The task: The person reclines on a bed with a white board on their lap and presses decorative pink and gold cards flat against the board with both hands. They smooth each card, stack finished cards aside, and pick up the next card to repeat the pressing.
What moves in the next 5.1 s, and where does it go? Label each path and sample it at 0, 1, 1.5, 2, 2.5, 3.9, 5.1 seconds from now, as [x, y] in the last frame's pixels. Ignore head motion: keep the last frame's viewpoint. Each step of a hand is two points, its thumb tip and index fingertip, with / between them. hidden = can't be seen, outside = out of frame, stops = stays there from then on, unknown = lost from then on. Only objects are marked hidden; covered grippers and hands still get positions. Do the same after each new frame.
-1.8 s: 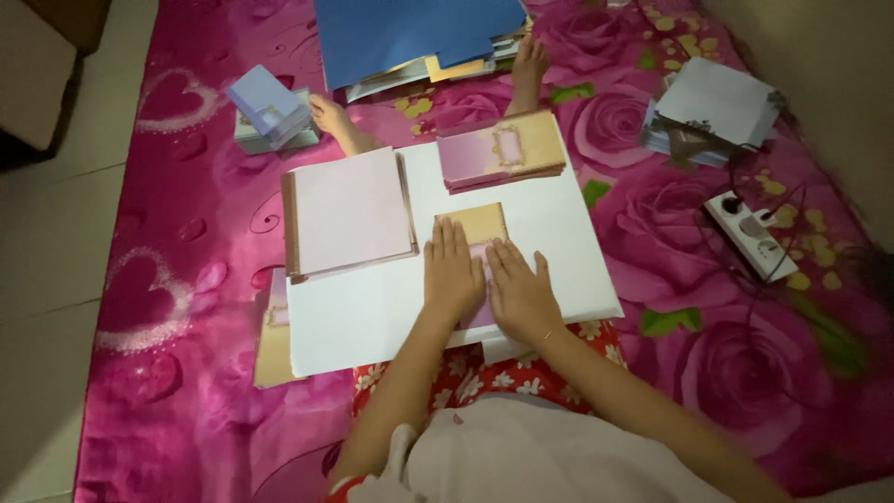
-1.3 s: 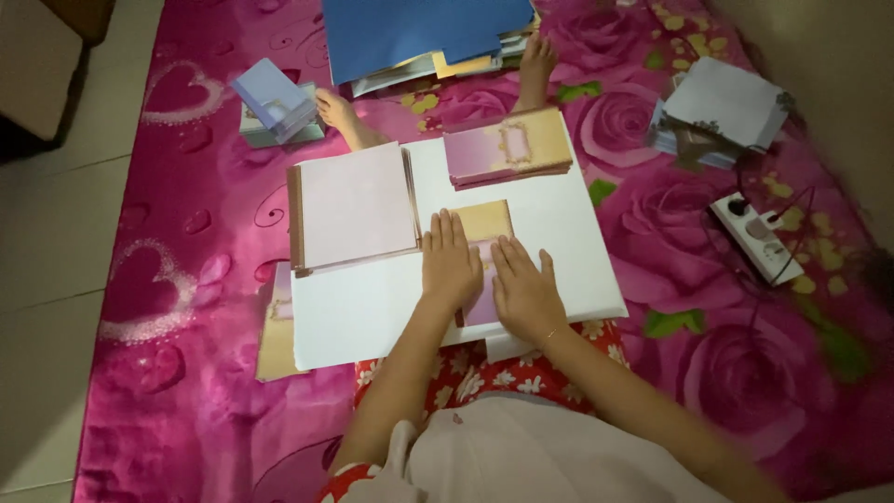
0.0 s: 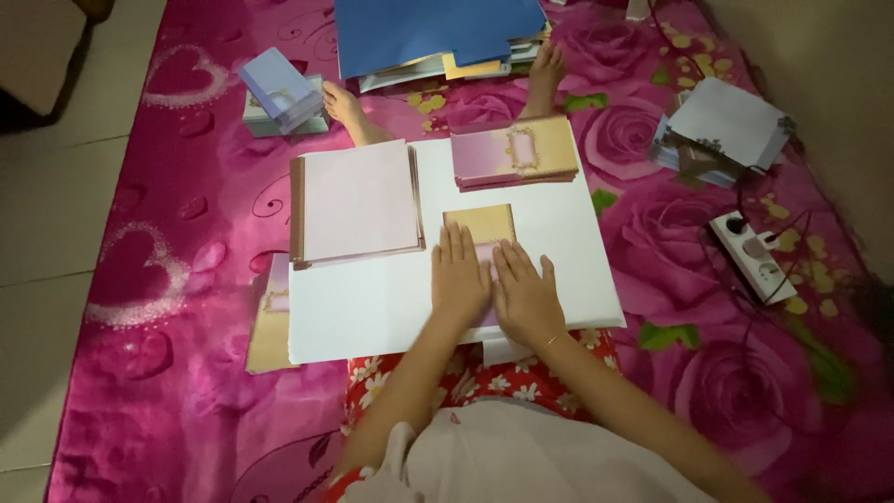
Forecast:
pink and gold card: [483, 263] [484, 264] [484, 265] [484, 262] [482, 263] [482, 263] [492, 288]
left hand: [489, 263]/[465, 229] [484, 252]/[462, 220] [485, 269]/[464, 237] [488, 295]/[470, 259] [491, 299]/[473, 264] [490, 269]/[466, 238] [486, 354]/[482, 303]
right hand: [496, 281]/[494, 250] [498, 280]/[494, 251] [498, 281]/[494, 251] [498, 279]/[495, 249] [497, 282]/[494, 251] [498, 282]/[494, 251] [509, 306]/[506, 278]

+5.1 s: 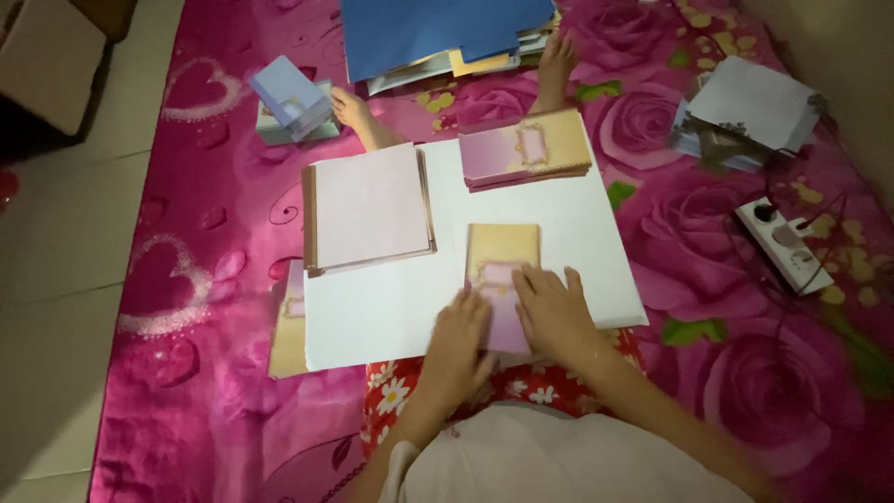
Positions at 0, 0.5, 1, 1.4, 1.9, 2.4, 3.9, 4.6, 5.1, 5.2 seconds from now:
pink and gold card: [501, 285] [508, 278] [513, 143] stops
pink and gold card: [370, 205] [370, 205] [370, 205] [370, 205] [370, 205] [356, 204] [492, 267] stops
left hand: [497, 352]/[491, 301] [475, 324]/[440, 275] [483, 161]/[448, 120] [485, 150]/[467, 127] [331, 222]/[293, 214] [344, 238]/[316, 232] [489, 279]/[471, 246] stops
right hand: [519, 303]/[515, 275] [514, 295]/[524, 251] [544, 152]/[561, 130] [540, 152]/[550, 135] [416, 252]/[419, 236] [403, 246]/[418, 250] [493, 241]/[491, 215] [496, 249]/[492, 221] [490, 233]/[487, 208] [495, 252]/[491, 225]

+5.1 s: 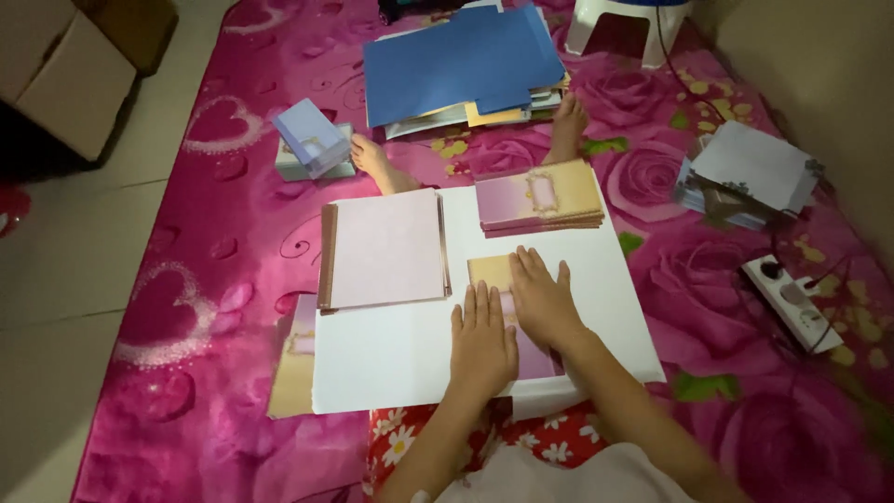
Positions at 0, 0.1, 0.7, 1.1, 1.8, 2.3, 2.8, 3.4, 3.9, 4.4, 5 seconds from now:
right hand: [516, 284]/[513, 258] [520, 303]/[516, 275] [522, 322]/[517, 290] [520, 291]/[514, 263] [522, 282]/[519, 256] [526, 300]/[518, 273] [524, 334]/[520, 301] [525, 343]/[518, 309] [536, 351]/[533, 316] [521, 329]/[518, 294] [526, 318]/[524, 288]

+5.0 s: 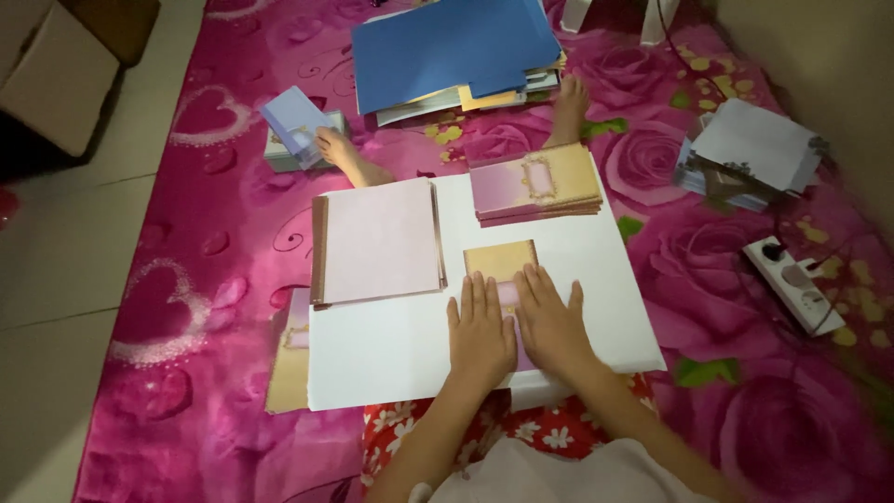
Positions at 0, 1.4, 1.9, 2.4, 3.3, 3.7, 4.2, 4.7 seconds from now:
left hand: [509, 318]/[491, 283] [513, 296]/[489, 262] [515, 309]/[495, 275] [519, 341]/[500, 302] [504, 291]/[480, 259] [515, 325]/[492, 287] [520, 345]/[501, 304] [520, 333]/[499, 295]

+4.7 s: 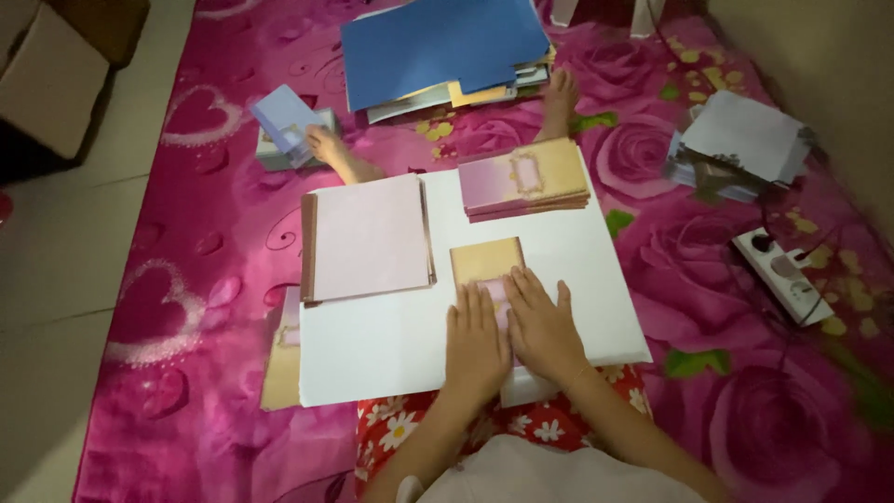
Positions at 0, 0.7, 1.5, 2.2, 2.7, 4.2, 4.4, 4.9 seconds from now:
left hand: [504, 329]/[485, 292] [504, 337]/[487, 299] [489, 293]/[466, 261] [494, 297]/[466, 264] [495, 296]/[469, 263] [497, 292]/[472, 257] [503, 318]/[478, 278] [497, 294]/[472, 259]

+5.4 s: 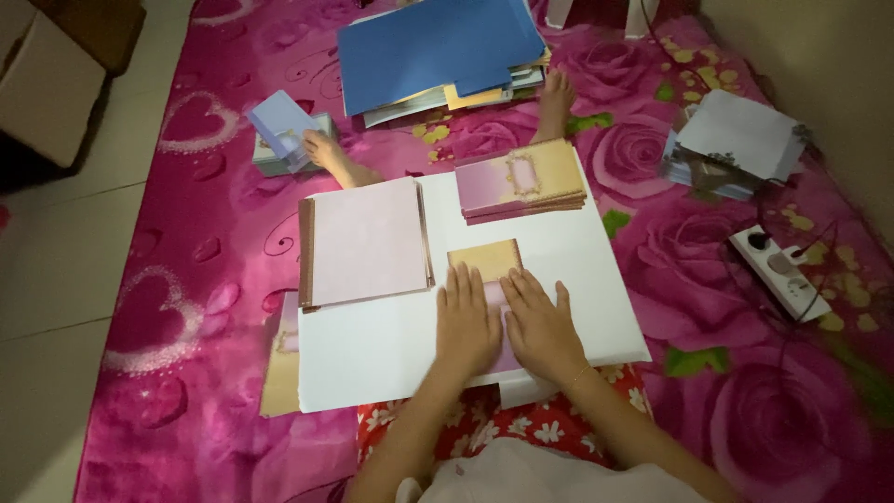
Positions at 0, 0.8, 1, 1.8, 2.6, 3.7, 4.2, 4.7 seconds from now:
pink and gold card: [492, 306] [491, 302] [494, 302] [519, 346] [535, 222] [515, 180] stops
left hand: [496, 305]/[476, 271] [494, 279]/[465, 248] [502, 322]/[479, 283] [493, 383]/[463, 351] [487, 254]/[465, 224] [379, 238]/[326, 223] [326, 280]/[266, 285] [324, 294]/[290, 292]
right hand: [508, 312]/[503, 281] [510, 309]/[503, 279] [510, 311]/[504, 279] [533, 363]/[546, 342] [581, 228]/[586, 213] [478, 234]/[478, 216] [412, 282]/[412, 271] [417, 288]/[415, 285]

